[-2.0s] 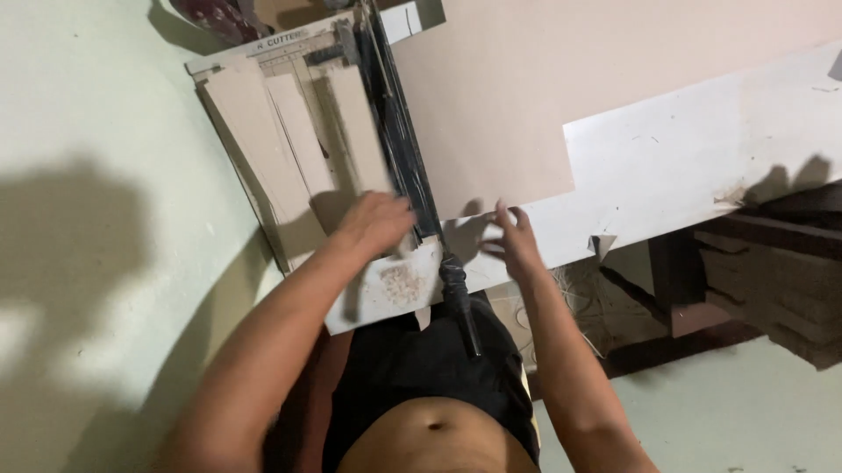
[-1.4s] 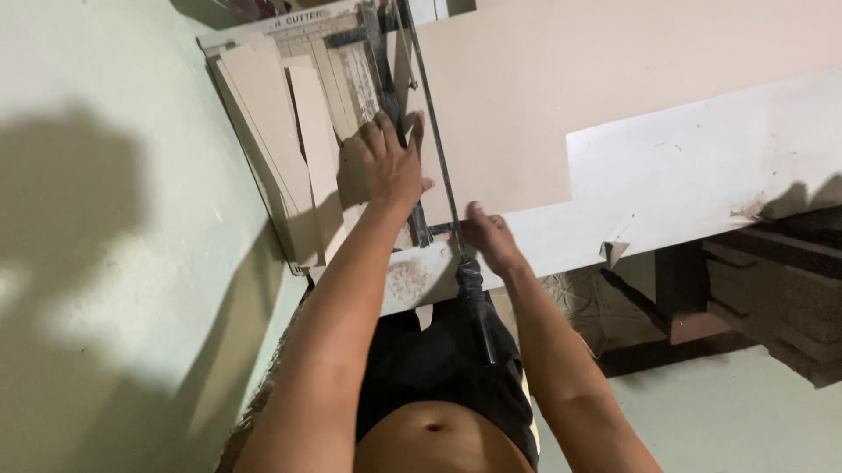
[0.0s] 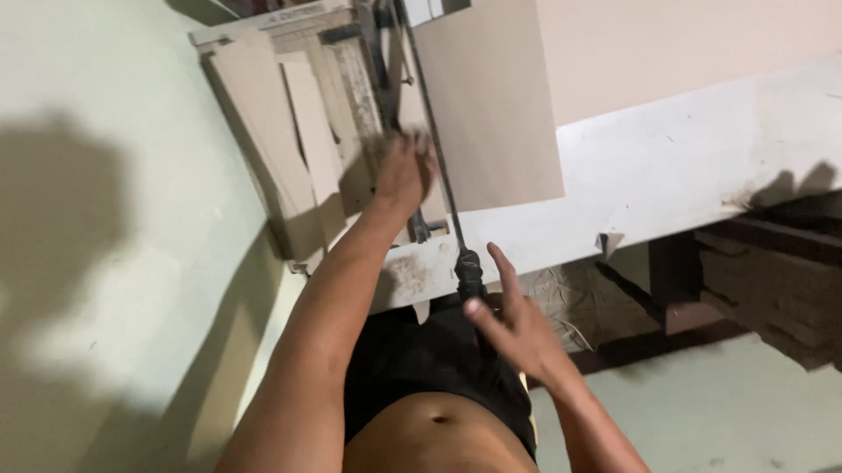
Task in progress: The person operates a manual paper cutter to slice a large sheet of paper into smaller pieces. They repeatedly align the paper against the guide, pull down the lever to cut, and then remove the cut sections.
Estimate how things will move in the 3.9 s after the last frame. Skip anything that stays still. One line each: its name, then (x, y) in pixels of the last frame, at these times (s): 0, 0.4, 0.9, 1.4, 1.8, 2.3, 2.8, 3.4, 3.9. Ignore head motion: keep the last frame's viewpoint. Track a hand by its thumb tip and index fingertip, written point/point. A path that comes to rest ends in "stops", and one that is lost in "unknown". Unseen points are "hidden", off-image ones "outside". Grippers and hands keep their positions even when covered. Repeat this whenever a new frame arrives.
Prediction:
smaller beige paper sheet: (492, 109) (492, 109) (486, 140) (468, 108) (470, 111) (481, 110) (480, 128) (459, 120) (459, 115)
beige paper strip: (417, 121) (311, 151) (272, 142) hidden hidden hidden hidden hidden hidden
beige paper strip: hidden hidden hidden hidden hidden (422, 127) (321, 160) (321, 145) hidden
left hand: (402, 130)/(407, 120) (352, 199)/(351, 206) (310, 165)/(252, 144) (404, 166)/(386, 113) (418, 188)/(408, 121) (423, 186)/(424, 137) (328, 220)/(341, 220) (429, 192)/(412, 126) (433, 186)/(421, 126)
right hand: (473, 303)/(493, 248) (494, 240)/(498, 235) (519, 222)/(524, 234) (490, 198)/(485, 204) (480, 235)/(487, 224) (463, 308)/(489, 253) (519, 205)/(517, 207) (481, 226)/(486, 228) (459, 284)/(480, 236)

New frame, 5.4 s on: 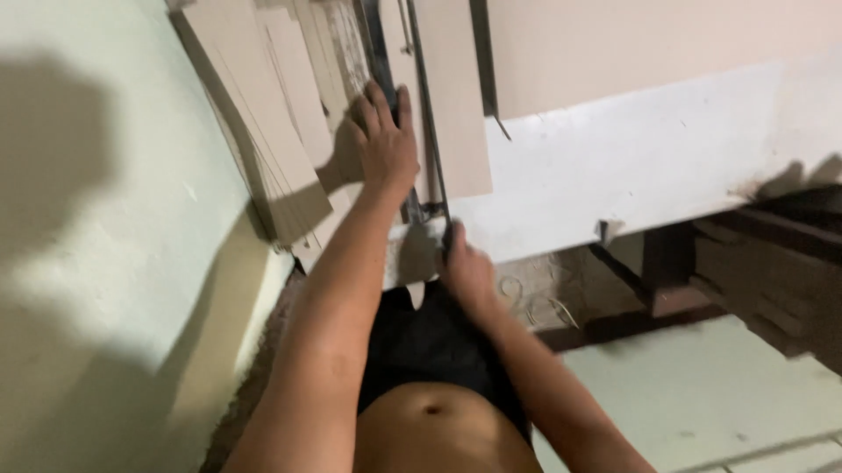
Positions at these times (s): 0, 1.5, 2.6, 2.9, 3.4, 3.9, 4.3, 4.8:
black paper cutter lever: (438, 164) (447, 183) (447, 183) (447, 183) (447, 183) (447, 183) (435, 158) (450, 201)
smaller beige paper sheet: (453, 95) (426, 99) (439, 77) (451, 102) (413, 98) (418, 108) (411, 98) (411, 117)
beige paper strip: hidden hidden (360, 124) (320, 145) (332, 127) stops
left hand: (398, 163)/(402, 91) (415, 176)/(401, 109) (405, 219)/(395, 226) (344, 212)/(359, 209) (402, 167)/(404, 120) (400, 169)/(398, 97) (406, 174)/(399, 96) (436, 204)/(427, 211)
right hand: (439, 259)/(454, 227) (452, 177)/(453, 163) (456, 169)/(474, 155) (459, 156)/(467, 156) (434, 155)/(440, 158) (453, 253)/(475, 204) (442, 266)/(456, 230) (459, 321)/(472, 265)

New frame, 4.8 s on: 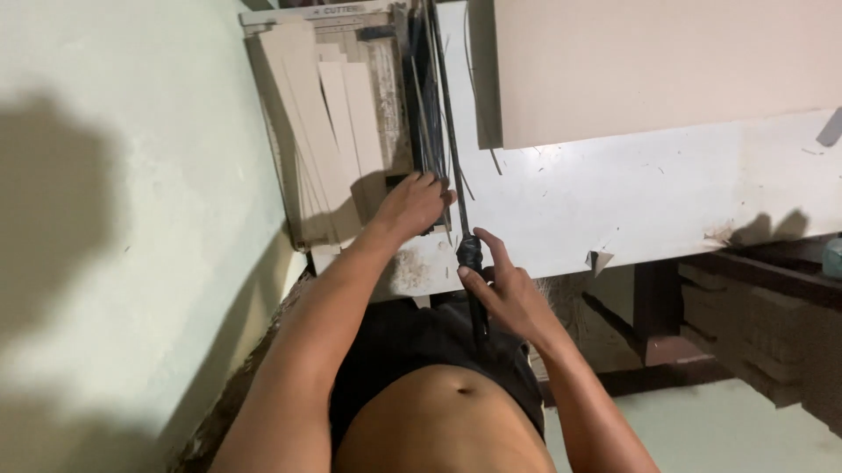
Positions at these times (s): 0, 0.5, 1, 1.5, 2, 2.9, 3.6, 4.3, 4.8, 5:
smaller beige paper sheet: (429, 131) (367, 201) (416, 178) (294, 109) hidden hidden hidden hidden hidden hidden
large beige paper sheet: (664, 66) (664, 66) (664, 66) (664, 66) (664, 66) (664, 66) (736, 54) (689, 37) (684, 61) (674, 29)
left hand: (446, 198)/(438, 206) (404, 223)/(406, 222) (395, 194)/(393, 185) (333, 116)/(316, 101) (347, 156)/(317, 113) (375, 147)/(374, 128) (545, 134)/(513, 101) (536, 169)/(526, 136) (531, 139)/(501, 124) (526, 127)/(499, 117)
right hand: (464, 273)/(477, 234) (460, 280)/(471, 242) (486, 280)/(504, 240) (501, 277)/(519, 242) (494, 261)/(507, 229) (515, 263)/(526, 235) (572, 129)/(582, 137) (455, 181)/(462, 164) (538, 203)/(537, 194) (577, 267)/(575, 255)

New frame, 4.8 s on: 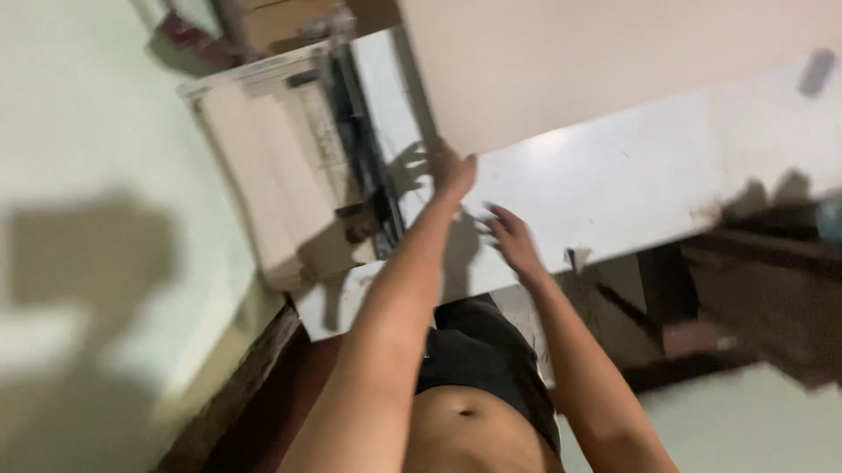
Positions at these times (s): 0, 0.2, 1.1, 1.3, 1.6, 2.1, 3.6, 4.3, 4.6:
large beige paper sheet: (605, 53) (584, 25) (626, 51) (606, 87) (576, 135) (546, 115) (521, 112) (540, 130) (528, 127)
beige paper strip: hidden hidden hidden hidden hidden hidden (350, 173) (277, 175) (278, 166)
left hand: (472, 155)/(445, 144) (463, 145)/(439, 139) (476, 162)/(474, 185) (378, 208)/(387, 204) (335, 259)/(337, 251) (359, 204)/(349, 176) (375, 234)/(369, 229) (331, 192)/(315, 162) (358, 183)/(338, 145)
right hand: (486, 219)/(489, 208) (538, 276)/(539, 263) (565, 137)/(570, 141) (520, 190)/(525, 193) (465, 236)/(469, 243) (436, 215)/(430, 230) (433, 243)/(440, 241) (459, 219)/(463, 219) (455, 216)/(458, 217)

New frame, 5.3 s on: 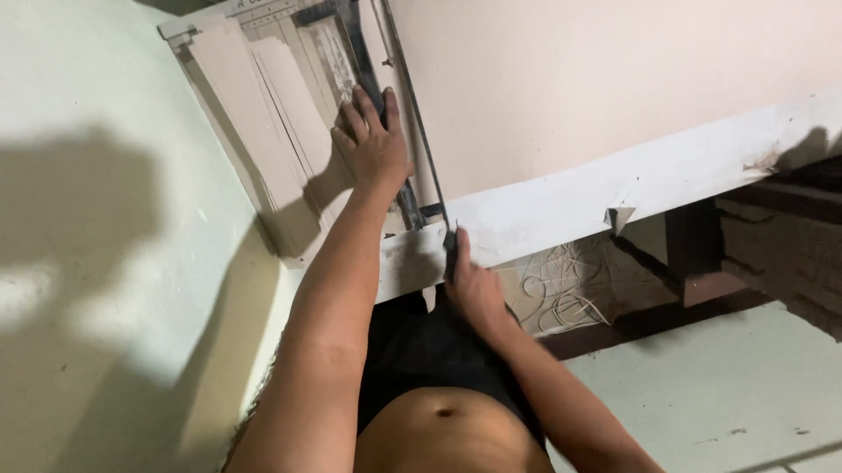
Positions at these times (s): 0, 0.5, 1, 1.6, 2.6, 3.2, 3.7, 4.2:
black paper cutter lever: (433, 177) (436, 175) (436, 175) (436, 175) (436, 175) (436, 175) (426, 157) (442, 173)
large beige paper sheet: (612, 72) (650, 56) (637, 71) (623, 58) (645, 42) (629, 54) (642, 43) (642, 43)
beige paper strip: hidden (399, 119) (325, 129) (325, 129) (325, 129) hidden hidden hidden
beige paper strip: hidden hidden hidden hidden (386, 118) (316, 126) (316, 126) hidden
beige paper strip: hidden hidden hidden hidden hidden hidden (397, 101) (401, 123)
left hand: (409, 167)/(386, 89) (447, 172)/(424, 194) (414, 167)/(400, 130) (416, 175)/(388, 98) (418, 205)/(410, 211) (416, 172)/(388, 117) (415, 172)/(388, 101) (434, 182)/(426, 196)
right hand: (446, 273)/(464, 228) (508, 206)/(525, 211) (519, 187)/(523, 186) (510, 170)/(508, 170) (533, 166)/(543, 176) (506, 176)/(504, 179) (449, 261)/(460, 223) (518, 205)/(509, 204)

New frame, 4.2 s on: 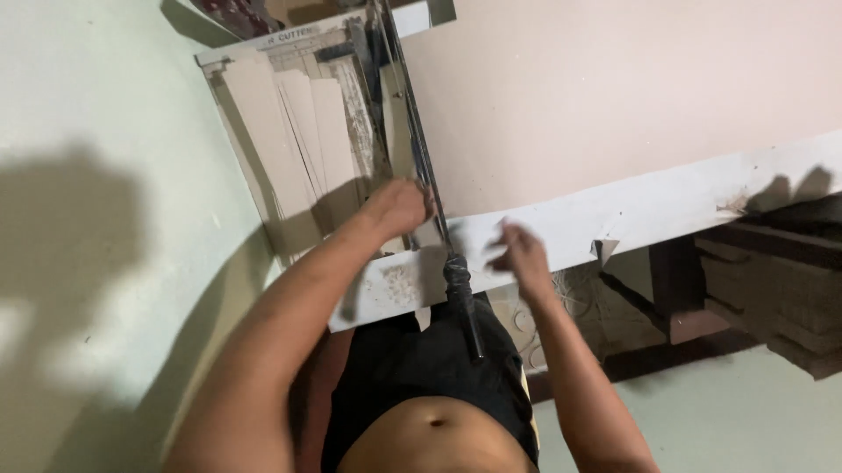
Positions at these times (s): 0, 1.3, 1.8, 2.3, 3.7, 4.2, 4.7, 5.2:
black paper cutter lever: (437, 197) (429, 179) (433, 196) (433, 196) (433, 196) (433, 196) (433, 196) (427, 178)
large beige paper sheet: (625, 95) (625, 95) (623, 94) (595, 94) (605, 92) (591, 116) (581, 103) (592, 94)
beige paper strip: (401, 151) (341, 145) hidden hidden hidden hidden hidden hidden
beige paper strip: hidden (404, 127) (378, 149) (338, 147) hidden hidden hidden hidden
beige paper strip: hidden hidden hidden hidden (401, 139) (337, 167) (333, 147) (333, 147)
left hand: (429, 204)/(421, 217) (411, 200)/(396, 132) (412, 237)/(401, 242) (404, 194)/(397, 142) (414, 207)/(415, 196) (373, 221)/(380, 215) (409, 194)/(392, 132) (408, 194)/(393, 126)
right hand: (505, 225)/(497, 226) (443, 279)/(454, 240) (520, 198)/(531, 204) (493, 205)/(497, 200) (465, 272)/(484, 241) (498, 216)/(501, 225) (476, 208)/(476, 217) (442, 271)/(451, 241)

